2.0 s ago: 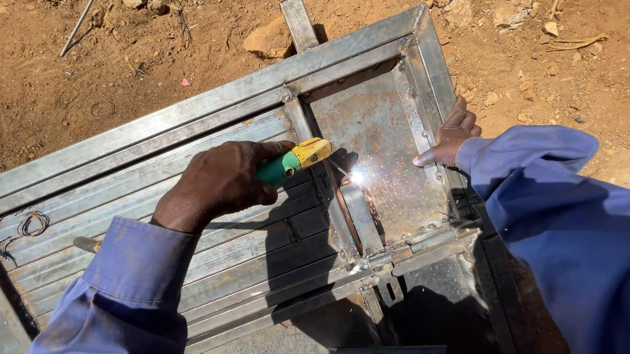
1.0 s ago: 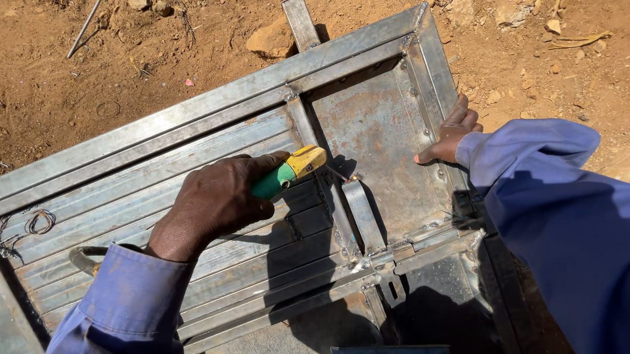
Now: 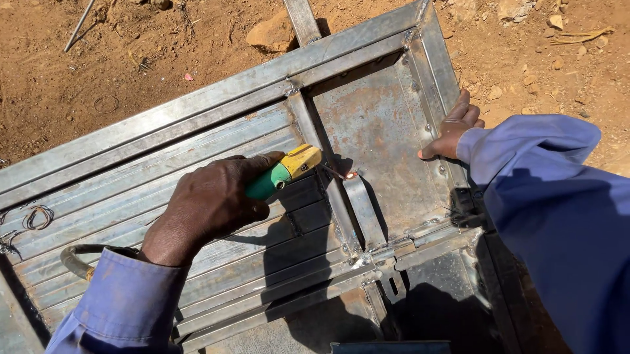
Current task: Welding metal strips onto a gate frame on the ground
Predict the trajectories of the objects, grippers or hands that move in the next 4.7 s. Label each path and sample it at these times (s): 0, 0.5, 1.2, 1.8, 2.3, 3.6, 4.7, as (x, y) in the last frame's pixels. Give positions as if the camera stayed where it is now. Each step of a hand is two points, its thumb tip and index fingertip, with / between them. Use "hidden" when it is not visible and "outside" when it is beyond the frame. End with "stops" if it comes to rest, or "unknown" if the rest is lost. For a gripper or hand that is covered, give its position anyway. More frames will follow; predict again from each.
green and yellow electrode holder: (280, 174) (284, 174) (293, 183) (296, 190) (299, 197) (451, 327) (442, 303)
left hand: (263, 211)/(278, 165) (265, 211)/(282, 168) (270, 218)/(281, 188) (271, 225)/(302, 168) (281, 242)/(303, 170) (451, 333)/(443, 332) (452, 294)/(435, 302)
right hand: (419, 162)/(468, 94) (420, 161)/(467, 94) (417, 163)/(468, 95) (416, 159)/(469, 95) (420, 162)/(466, 95) (553, 313)/(551, 306) (533, 315)/(525, 318)

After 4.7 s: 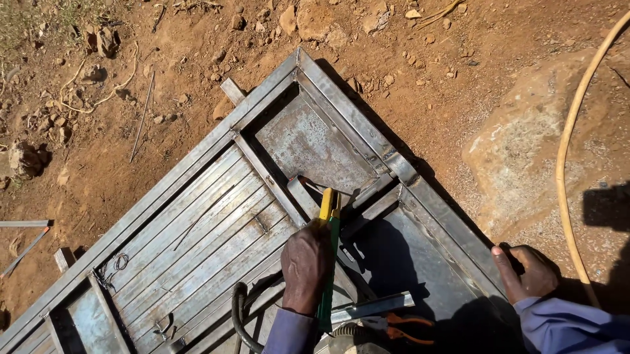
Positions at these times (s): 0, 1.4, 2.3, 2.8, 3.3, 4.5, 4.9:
green and yellow electrode holder: (330, 234) (314, 237) (311, 236) (315, 239) (311, 237) (311, 235) (316, 237)
left hand: (330, 224)/(329, 237) (313, 225)/(308, 240) (308, 228)/(308, 238) (311, 234)/(311, 226) (308, 230)/(309, 232) (307, 230)/(306, 223) (311, 230)/(310, 225)

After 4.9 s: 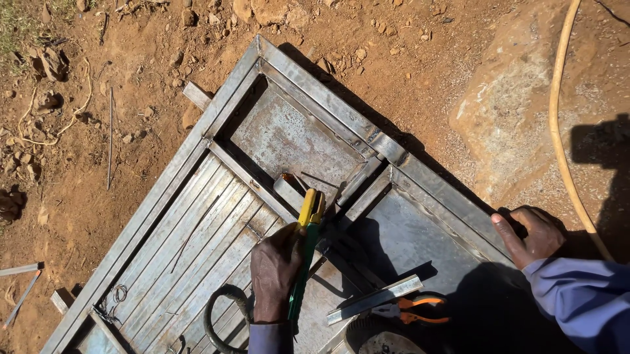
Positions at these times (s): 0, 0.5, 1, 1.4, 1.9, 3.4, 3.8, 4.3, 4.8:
left hand: (303, 232)/(302, 225) (295, 230)/(295, 226) (294, 227)/(295, 226) (295, 228)/(295, 240) (294, 226)/(296, 234) (293, 224)/(295, 223) (299, 226)/(299, 222) (297, 223)/(300, 228) (302, 224)/(305, 228)

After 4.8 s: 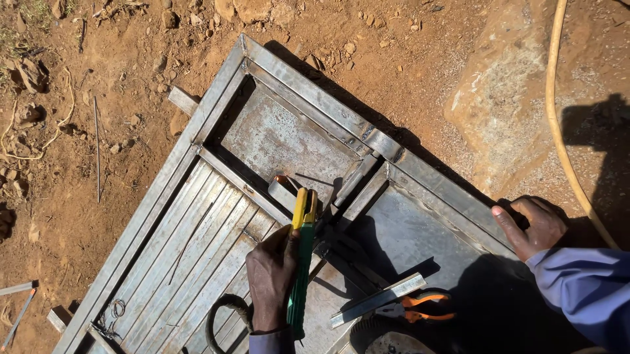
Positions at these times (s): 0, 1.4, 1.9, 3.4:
green and yellow electrode holder: (304, 239) (307, 238) (302, 233) outside
left hand: (297, 230)/(301, 233) (299, 231)/(301, 240) (294, 226)/(294, 242) outside
right hand: (498, 211)/(511, 216) (497, 212)/(510, 216) (500, 212)/(512, 217) (350, 238)/(364, 224)

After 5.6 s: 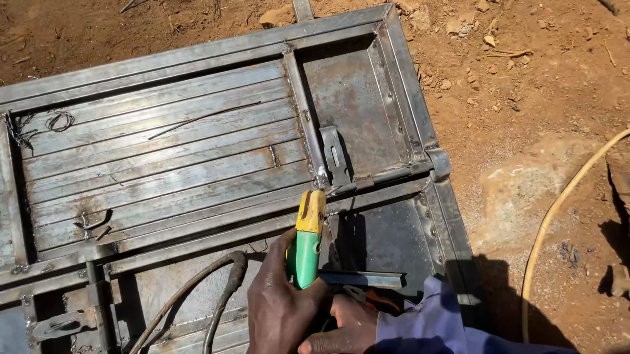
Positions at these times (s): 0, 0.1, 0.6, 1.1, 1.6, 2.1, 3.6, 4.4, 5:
green and yellow electrode holder: (307, 243) (311, 231) (314, 187) (307, 174) (303, 178) (292, 179) (303, 176) (308, 177) (308, 177)
left hand: (315, 283)/(299, 234) (312, 270)/(300, 214) (311, 216)/(312, 177) (301, 206)/(307, 163) (293, 209)/(307, 171) (286, 198)/(298, 172) (294, 194)/(309, 167) (300, 196)/(306, 176) (298, 197)/(302, 184)

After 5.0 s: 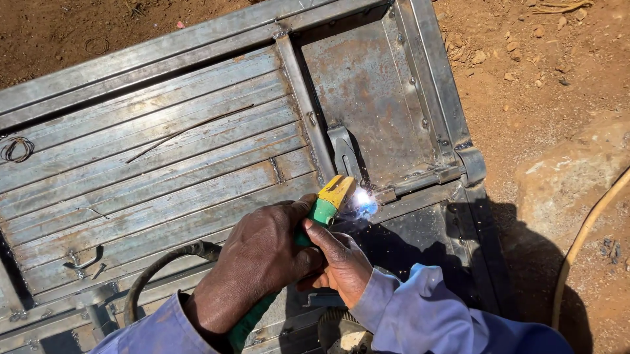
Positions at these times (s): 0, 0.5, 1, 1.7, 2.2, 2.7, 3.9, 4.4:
left hand: (312, 249)/(315, 227) (312, 252)/(312, 230) (308, 255)/(313, 226) (309, 250)/(315, 224) (308, 251)/(308, 231) (306, 250)/(312, 224) (306, 255)/(308, 231) (301, 256)/(308, 233)

